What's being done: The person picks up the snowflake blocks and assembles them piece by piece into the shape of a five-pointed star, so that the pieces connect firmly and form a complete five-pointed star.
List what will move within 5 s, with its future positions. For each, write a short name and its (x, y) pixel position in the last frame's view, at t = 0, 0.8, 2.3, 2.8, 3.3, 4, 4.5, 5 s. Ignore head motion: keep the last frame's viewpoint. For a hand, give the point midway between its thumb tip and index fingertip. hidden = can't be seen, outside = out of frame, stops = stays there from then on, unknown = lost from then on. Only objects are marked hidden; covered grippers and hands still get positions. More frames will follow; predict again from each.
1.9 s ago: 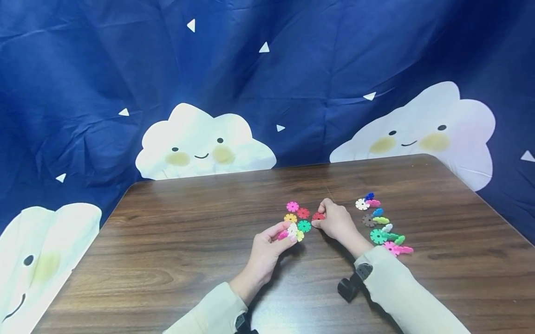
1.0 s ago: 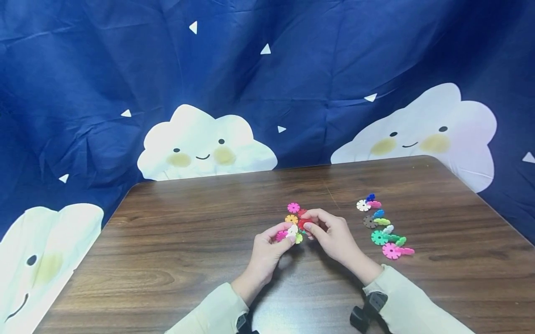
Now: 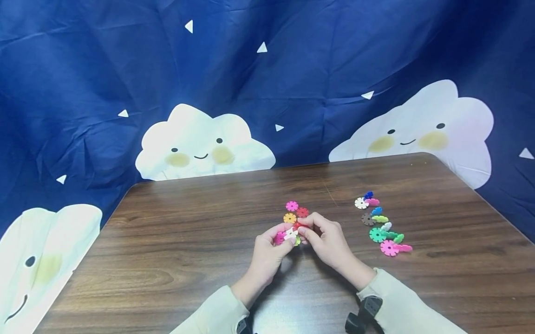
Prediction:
pink and green snowflake block cluster: (395, 246) (395, 246) (397, 244) (396, 244) (371, 225) (329, 219) (326, 214) (323, 215)
right hand: (304, 227) (334, 221) (402, 245) (404, 247) (375, 228) (335, 223) (333, 216) (327, 216)

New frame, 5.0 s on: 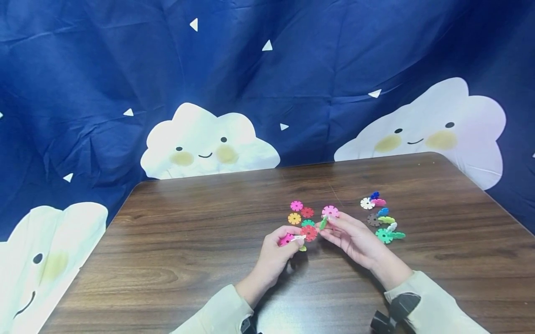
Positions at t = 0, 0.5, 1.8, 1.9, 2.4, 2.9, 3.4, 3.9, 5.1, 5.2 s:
pink, white and lime snowflake block cluster: (294, 240) (295, 241) (295, 241) (294, 241) (294, 242) (294, 244) (293, 240) (295, 236) (323, 256) (323, 256)
pink and green snowflake block cluster: (329, 216) (330, 219) (323, 218) (323, 219) (323, 220) (321, 225) (313, 213) (305, 205) (294, 230) (293, 233)
left hand: (309, 238) (309, 237) (310, 239) (310, 238) (310, 240) (309, 242) (306, 235) (303, 228) (300, 231) (301, 232)
right hand: (333, 217) (328, 221) (320, 213) (321, 215) (321, 217) (317, 222) (324, 215) (318, 219) (316, 234) (315, 236)

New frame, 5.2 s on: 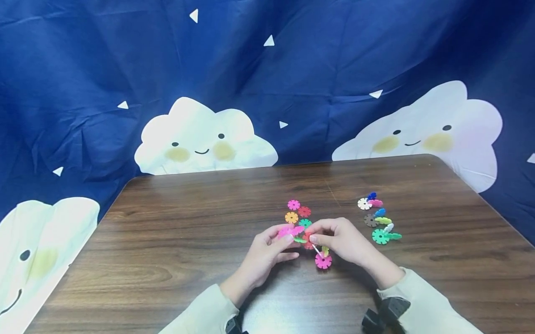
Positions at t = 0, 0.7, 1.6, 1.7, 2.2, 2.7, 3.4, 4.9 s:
pink and green snowflake block cluster: (292, 233) (288, 242) stops
right hand: (314, 236) (317, 230) (310, 225) (310, 225) (309, 225) (315, 221) (314, 225) (310, 228)

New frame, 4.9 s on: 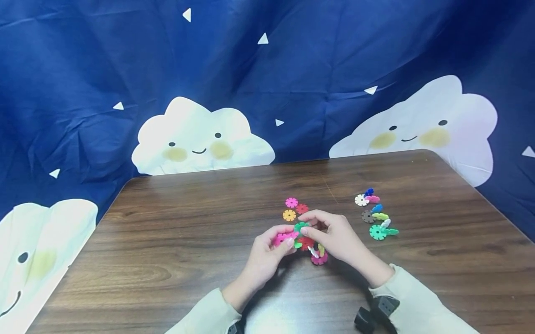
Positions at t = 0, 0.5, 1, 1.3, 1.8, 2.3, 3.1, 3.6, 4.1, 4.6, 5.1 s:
green and white snowflake block cluster: (382, 230) (382, 230) (382, 230) (380, 231) (379, 229) (382, 234) (361, 224) (334, 203) (317, 206) (313, 208) (313, 211)
right hand: (307, 226) (345, 221) (383, 227) (386, 234) (384, 228) (381, 235) (359, 226) (334, 199) (318, 202) (313, 206) (311, 209)

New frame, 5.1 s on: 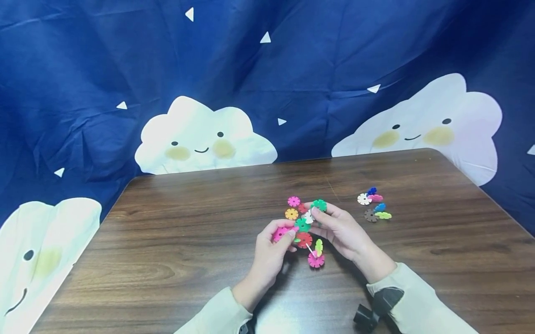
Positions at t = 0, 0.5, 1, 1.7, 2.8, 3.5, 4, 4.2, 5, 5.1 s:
pink, white and lime snowflake block cluster: (316, 255) (313, 255) (314, 252) (317, 233) (326, 223) (330, 226) (323, 230) (325, 239) (328, 243) (328, 243)
red snowflake block: (304, 239) (302, 240) (304, 236) (299, 221) (305, 226) (313, 238) (308, 241) (306, 246) stops
pink and green snowflake block cluster: (283, 234) (282, 233) (282, 230) (277, 221) (287, 238) (305, 259) (299, 262) (294, 265) (296, 269) (296, 269)
green snowflake block: (302, 225) (301, 225) (303, 221) (292, 207) (292, 216) (297, 236) (291, 240) (290, 243) stops
green and white snowflake block cluster: (316, 210) (316, 212) (315, 208) (297, 189) (287, 197) (282, 221) (277, 227) (274, 229) stops
left hand: (301, 228) (301, 227) (301, 225) (291, 216) (283, 222) (297, 217) (292, 221) (289, 224) (291, 229) (292, 229)
right hand: (314, 208) (311, 209) (314, 205) (333, 211) (322, 219) (324, 226) (320, 228) (327, 211) (311, 203) (310, 204)

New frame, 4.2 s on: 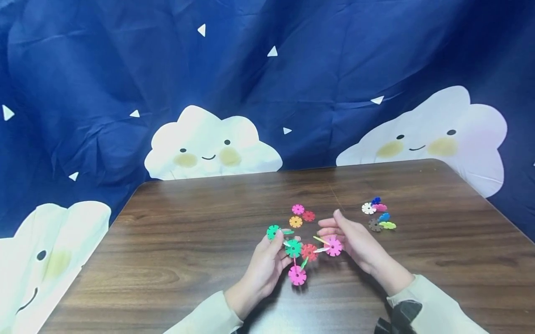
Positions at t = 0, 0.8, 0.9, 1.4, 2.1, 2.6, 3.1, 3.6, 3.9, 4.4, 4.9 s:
pink, white and lime snowflake block cluster: (329, 246) (331, 250) (332, 250) (330, 246) (328, 242) (320, 234) stops
red snowflake block: (309, 252) (311, 255) (312, 255) (311, 253) (309, 249) (304, 241) (308, 233) (309, 236) (307, 235) (304, 239) (303, 240)
pink and green snowflake block cluster: (298, 271) (300, 275) (300, 275) (299, 271) (298, 265) (294, 255) (296, 246) (295, 246) (295, 245) (291, 250) (291, 251)
green snowflake block: (293, 249) (295, 252) (296, 252) (295, 249) (294, 244) (291, 238) (295, 231) (297, 232) (296, 232) (292, 234) (291, 236)
green and white snowflake block cluster: (278, 235) (281, 237) (281, 237) (280, 234) (280, 230) (278, 226) (283, 222) (284, 223) (282, 222) (279, 223) (277, 224)
red snowflake block: (308, 216) (308, 215) (308, 215) (308, 214) (319, 216) (320, 210) (306, 216) (302, 219) (300, 218) (297, 220) (295, 221)
right hand: (331, 218) (316, 211) (314, 211) (312, 216) (320, 218) (324, 208) (311, 214) (305, 218) (303, 218) (320, 218) (375, 218)

